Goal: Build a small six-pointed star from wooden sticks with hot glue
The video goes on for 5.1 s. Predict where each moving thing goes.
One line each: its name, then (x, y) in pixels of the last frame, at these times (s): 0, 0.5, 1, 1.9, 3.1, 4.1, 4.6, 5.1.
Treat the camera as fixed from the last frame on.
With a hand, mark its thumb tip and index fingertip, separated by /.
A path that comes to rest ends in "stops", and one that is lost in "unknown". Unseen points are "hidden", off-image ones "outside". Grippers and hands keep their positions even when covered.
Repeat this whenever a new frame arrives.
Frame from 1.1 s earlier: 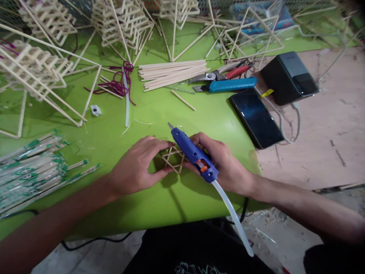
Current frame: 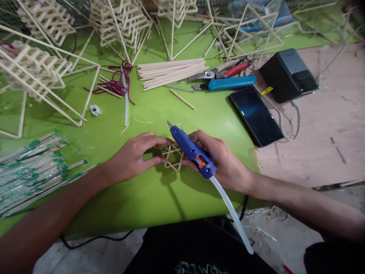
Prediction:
blue hot glue gun: (192, 151) (192, 151) (193, 151) (192, 151) (200, 146) (197, 151) stops
left hand: (166, 160)/(171, 147) (166, 161)/(171, 146) (166, 160)/(172, 147) (164, 159)/(170, 148) (169, 165)/(169, 155) (171, 168)/(168, 159) (173, 171)/(168, 164) (171, 172)/(170, 165)
right hand: (190, 162)/(188, 148) (190, 163)/(189, 148) (190, 162)/(189, 148) (190, 162)/(188, 148) (187, 160)/(192, 144) (195, 163)/(195, 151) (195, 161)/(195, 149) (194, 159)/(195, 148)

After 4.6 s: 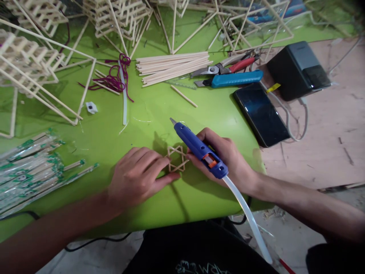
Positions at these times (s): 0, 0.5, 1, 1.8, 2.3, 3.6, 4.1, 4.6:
left hand: (174, 173)/(169, 165) (172, 174)/(171, 167) (172, 174)/(171, 169) (172, 174)/(172, 170) (171, 173)/(172, 170) (169, 169)/(171, 167) (168, 170)/(171, 166) (159, 164)/(169, 159)

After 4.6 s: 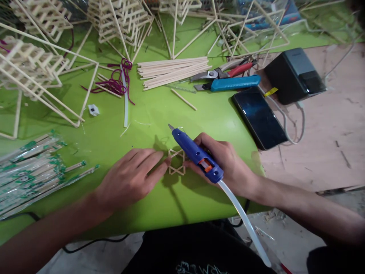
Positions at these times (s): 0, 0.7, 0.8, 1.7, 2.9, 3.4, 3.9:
blue hot glue gun: (197, 155) (195, 159) (194, 159) (239, 182) (234, 185) (234, 185) (230, 184)
left hand: (159, 166)/(169, 161) (171, 172)/(170, 161) (171, 172)/(170, 162) (172, 168)/(172, 157) (175, 173)/(171, 158) stops
right hand: (195, 166)/(197, 156) (193, 168)/(195, 158) (193, 169)/(195, 158) (233, 204)/(226, 169) (226, 194)/(225, 174) (225, 190)/(229, 177) (223, 189)/(227, 178)

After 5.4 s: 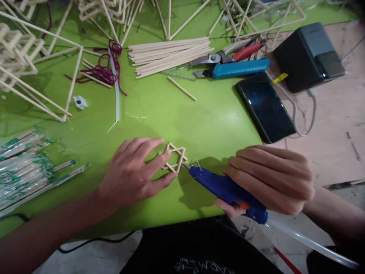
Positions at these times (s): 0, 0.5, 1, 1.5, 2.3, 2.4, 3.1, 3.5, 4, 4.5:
blue hot glue gun: (227, 191) (226, 196) (223, 198) (223, 197) (223, 195) (225, 197) (224, 194) (224, 196) (224, 197) (223, 201)
right hand: (218, 193)/(230, 178) (215, 201)/(232, 184) (214, 202)/(229, 186) (214, 199)/(231, 188) (214, 198)/(228, 185) (215, 198)/(227, 184) (214, 198)/(224, 183) (214, 198)/(224, 183) (213, 198)/(224, 183) (214, 206)/(225, 186)

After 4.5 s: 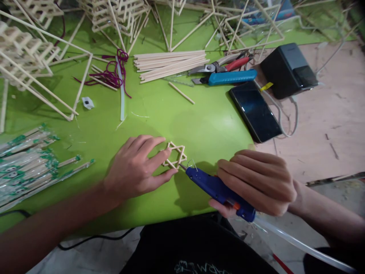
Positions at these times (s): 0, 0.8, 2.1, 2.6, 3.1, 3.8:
blue hot glue gun: (220, 191) (224, 187) hidden (216, 160) (208, 141) (198, 117)

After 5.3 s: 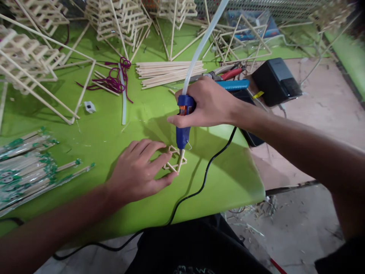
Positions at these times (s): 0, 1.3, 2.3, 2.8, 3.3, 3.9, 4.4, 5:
blue hot glue gun: (184, 122) (184, 120) (179, 124) (181, 130) (189, 133) (190, 134) (184, 128) (186, 130)
right hand: (172, 119)/(196, 106) (169, 116)/(191, 107) (165, 126)/(182, 112) (168, 135)/(187, 115) (172, 144)/(193, 123) (173, 145)/(194, 124) (171, 132)/(188, 117) (172, 137)/(190, 120)

